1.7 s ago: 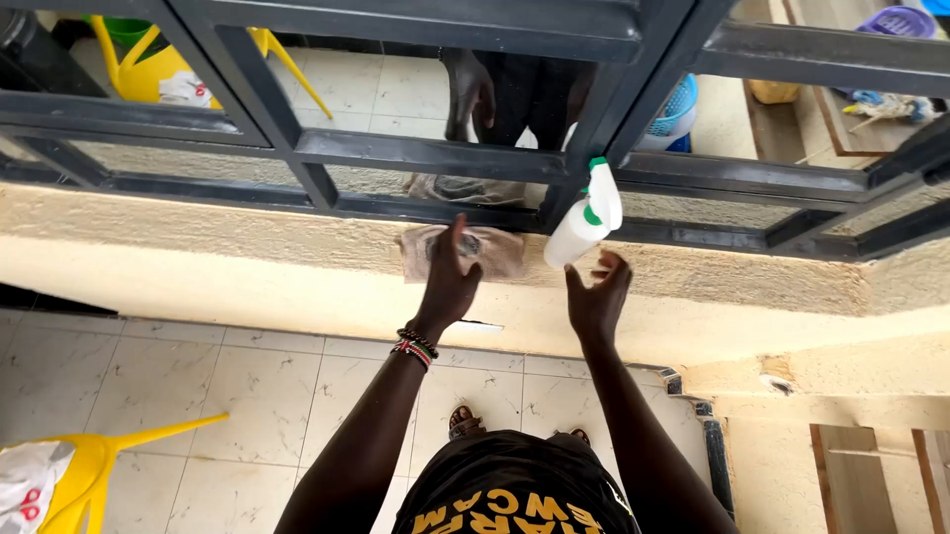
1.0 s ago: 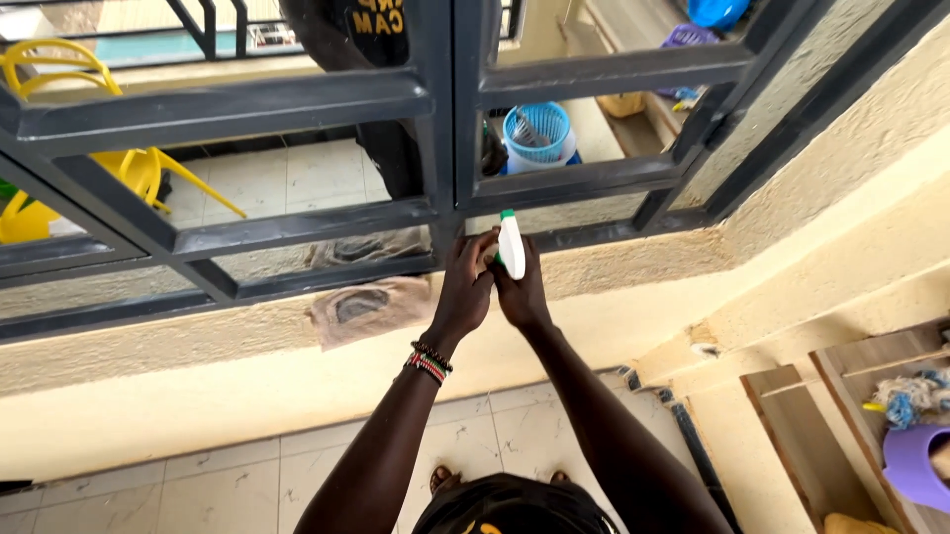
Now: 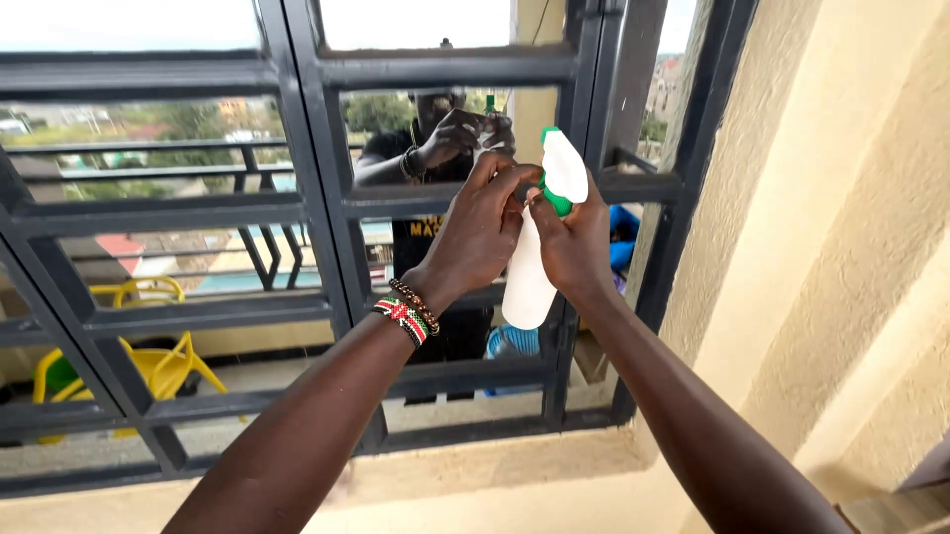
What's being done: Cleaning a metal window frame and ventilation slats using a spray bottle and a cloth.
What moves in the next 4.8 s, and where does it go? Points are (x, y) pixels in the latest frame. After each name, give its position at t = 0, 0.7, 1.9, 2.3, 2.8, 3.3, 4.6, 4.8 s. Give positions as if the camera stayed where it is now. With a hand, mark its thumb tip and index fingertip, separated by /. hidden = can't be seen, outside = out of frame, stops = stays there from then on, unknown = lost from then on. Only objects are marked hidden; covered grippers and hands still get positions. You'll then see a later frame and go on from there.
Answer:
white spray bottle with green nozzle: (536, 245) (548, 1) outside outside outside outside outside outside
left hand: (515, 213)/(539, 177) outside outside outside outside outside outside outside
right hand: (533, 195)/(543, 161) outside outside outside outside outside outside outside

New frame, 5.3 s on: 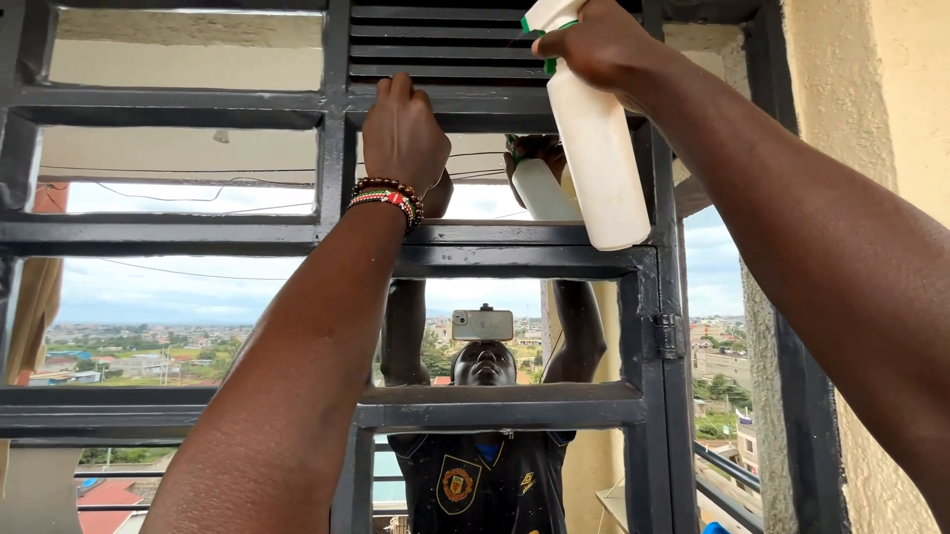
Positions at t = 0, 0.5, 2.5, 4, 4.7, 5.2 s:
white spray bottle with green nozzle: (592, 133) (545, 151) (614, 96) (658, 133) (720, 120) (754, 120)
left hand: (419, 126)/(421, 120) (392, 132)/(397, 118) (460, 128)/(468, 120) (482, 133)/(484, 114) (535, 137)/(547, 114) (551, 138)/(564, 116)
right hand: (536, 51)/(553, 31) (489, 71)/(511, 53) outside (589, 113)/(589, 83) (648, 97)/(646, 67) (681, 97)/(684, 68)

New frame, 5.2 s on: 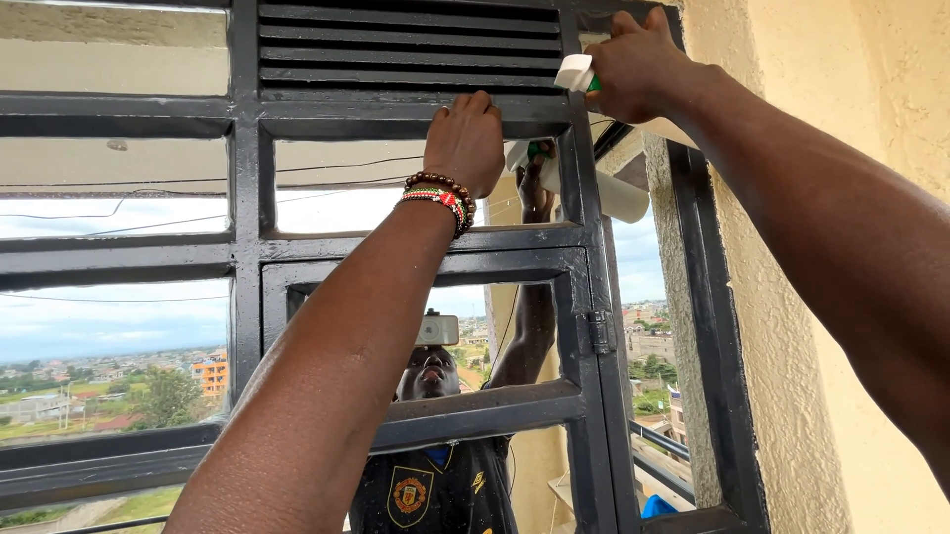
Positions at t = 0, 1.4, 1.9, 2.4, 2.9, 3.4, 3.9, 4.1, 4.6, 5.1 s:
white spray bottle with green nozzle: (650, 119) (547, 108) (500, 110) (516, 115) (585, 118) (633, 114) (638, 130) (639, 133) (602, 109) (514, 130)
left hand: (480, 144)/(490, 123) (402, 135)/(407, 120) (386, 136)/(390, 114) (397, 141)/(401, 126) (414, 142)/(414, 135) (452, 148)/(459, 128) (468, 147)/(471, 128) (474, 146)/(477, 126) (457, 142)/(460, 127) (398, 154)/(400, 138)
right hand: (589, 101)/(589, 76) (477, 85)/(477, 64) (424, 79)/(434, 57) (444, 64)/(455, 37) (533, 55)/(550, 39) (589, 41)/(612, 23) (594, 19)/(609, 21) (590, 40)/(599, 49) (565, 21)/(571, 42) (466, 47)/(472, 57)

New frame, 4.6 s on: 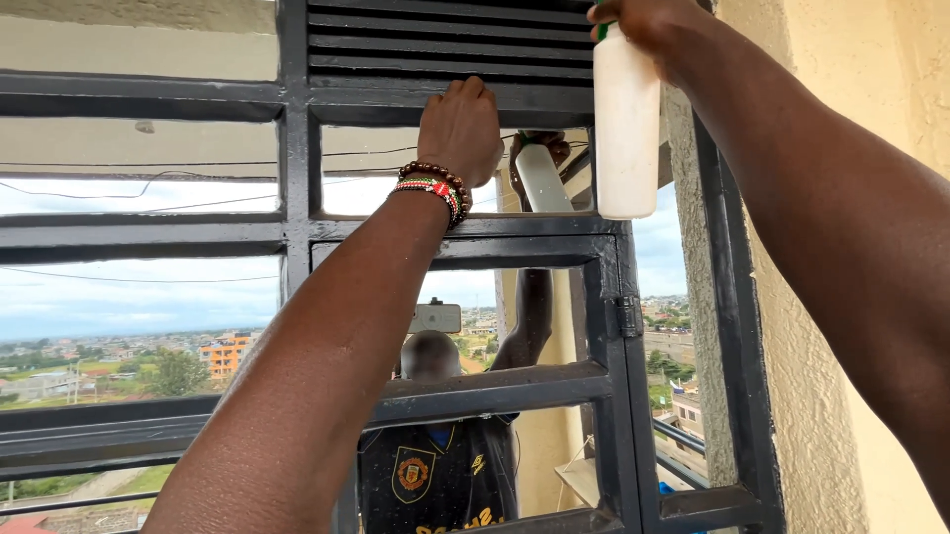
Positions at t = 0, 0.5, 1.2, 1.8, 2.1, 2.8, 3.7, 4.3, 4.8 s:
white spray bottle with green nozzle: (626, 101) (537, 120) (500, 148) (653, 154) (661, 168) (689, 430) outside outside outside
left hand: (481, 131)/(485, 116) (422, 141)/(425, 126) (385, 139)/(391, 122) (453, 171)/(462, 149) (505, 185)/(519, 157) (639, 386)/(652, 345) outside outside outside
right hand: (594, 13)/(598, 34) (495, 36)/(500, 47) (450, 76)/(460, 71) (619, 84)/(627, 89) (630, 71)/(640, 74) (668, 340)/(663, 336) outside outside outside

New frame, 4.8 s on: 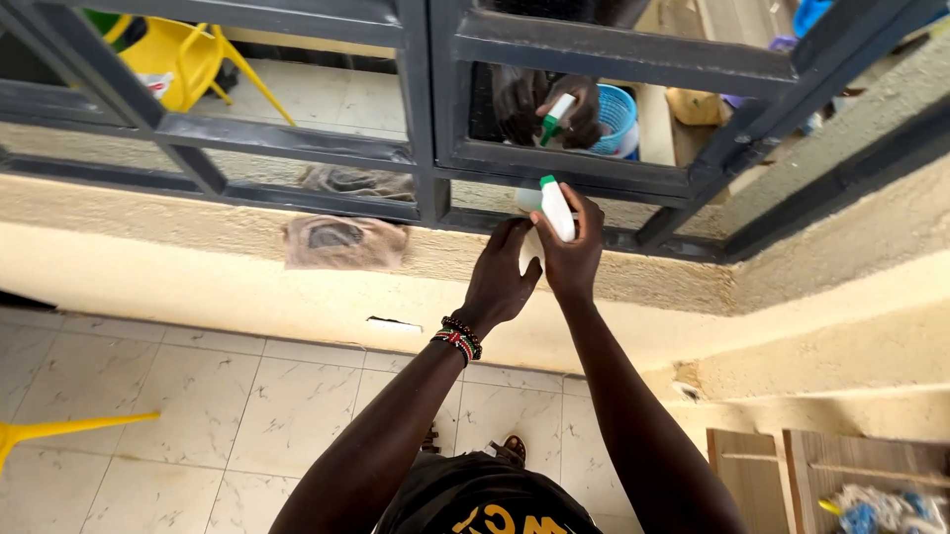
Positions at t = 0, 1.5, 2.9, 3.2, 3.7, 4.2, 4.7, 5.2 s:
white spray bottle with green nozzle: (540, 234) (526, 268) (526, 268) (526, 268) hidden hidden hidden hidden
beige cleaning cloth: (346, 243) (307, 244) (488, 32) outside hidden hidden hidden hidden
left hand: (537, 261)/(530, 219) (283, 232)/(285, 247) outside outside unknown
right hand: (531, 215)/(564, 186) (307, 261)/(290, 231) (581, 21)/outside outside unknown

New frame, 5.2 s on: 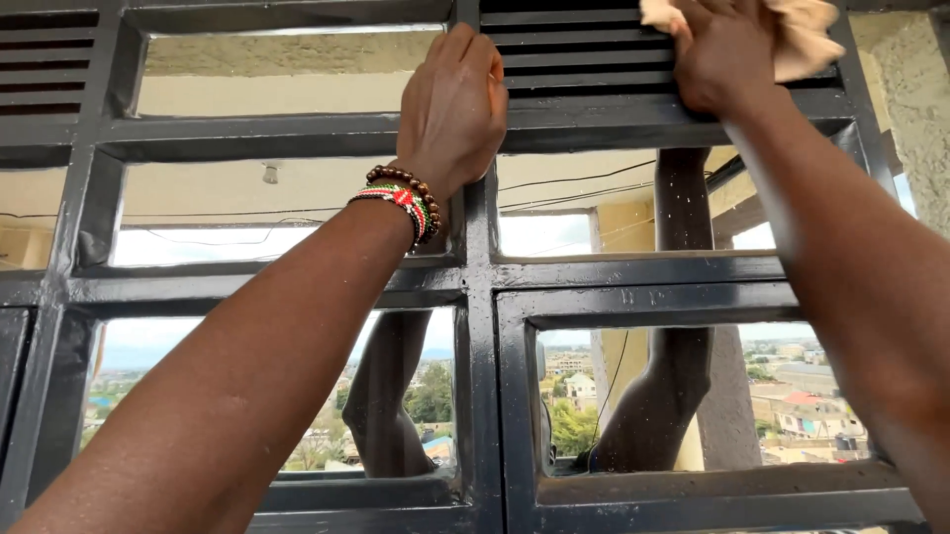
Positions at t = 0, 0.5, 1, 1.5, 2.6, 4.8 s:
beige cleaning cloth: (772, 33) (835, 29) (791, 23) (642, 30) (711, 185) (516, 98)
left hand: (492, 78)/(487, 78) (513, 36)/(503, 31) (532, 51)/(517, 43) (534, 37)/(515, 39) (656, 162)/(638, 152) (446, 81)/(456, 81)
right hand: (673, 20)/outside (715, 4)/(700, 35) (715, 20)/outside (659, 43)/(659, 48) (708, 110)/(691, 136) (527, 107)/(503, 88)

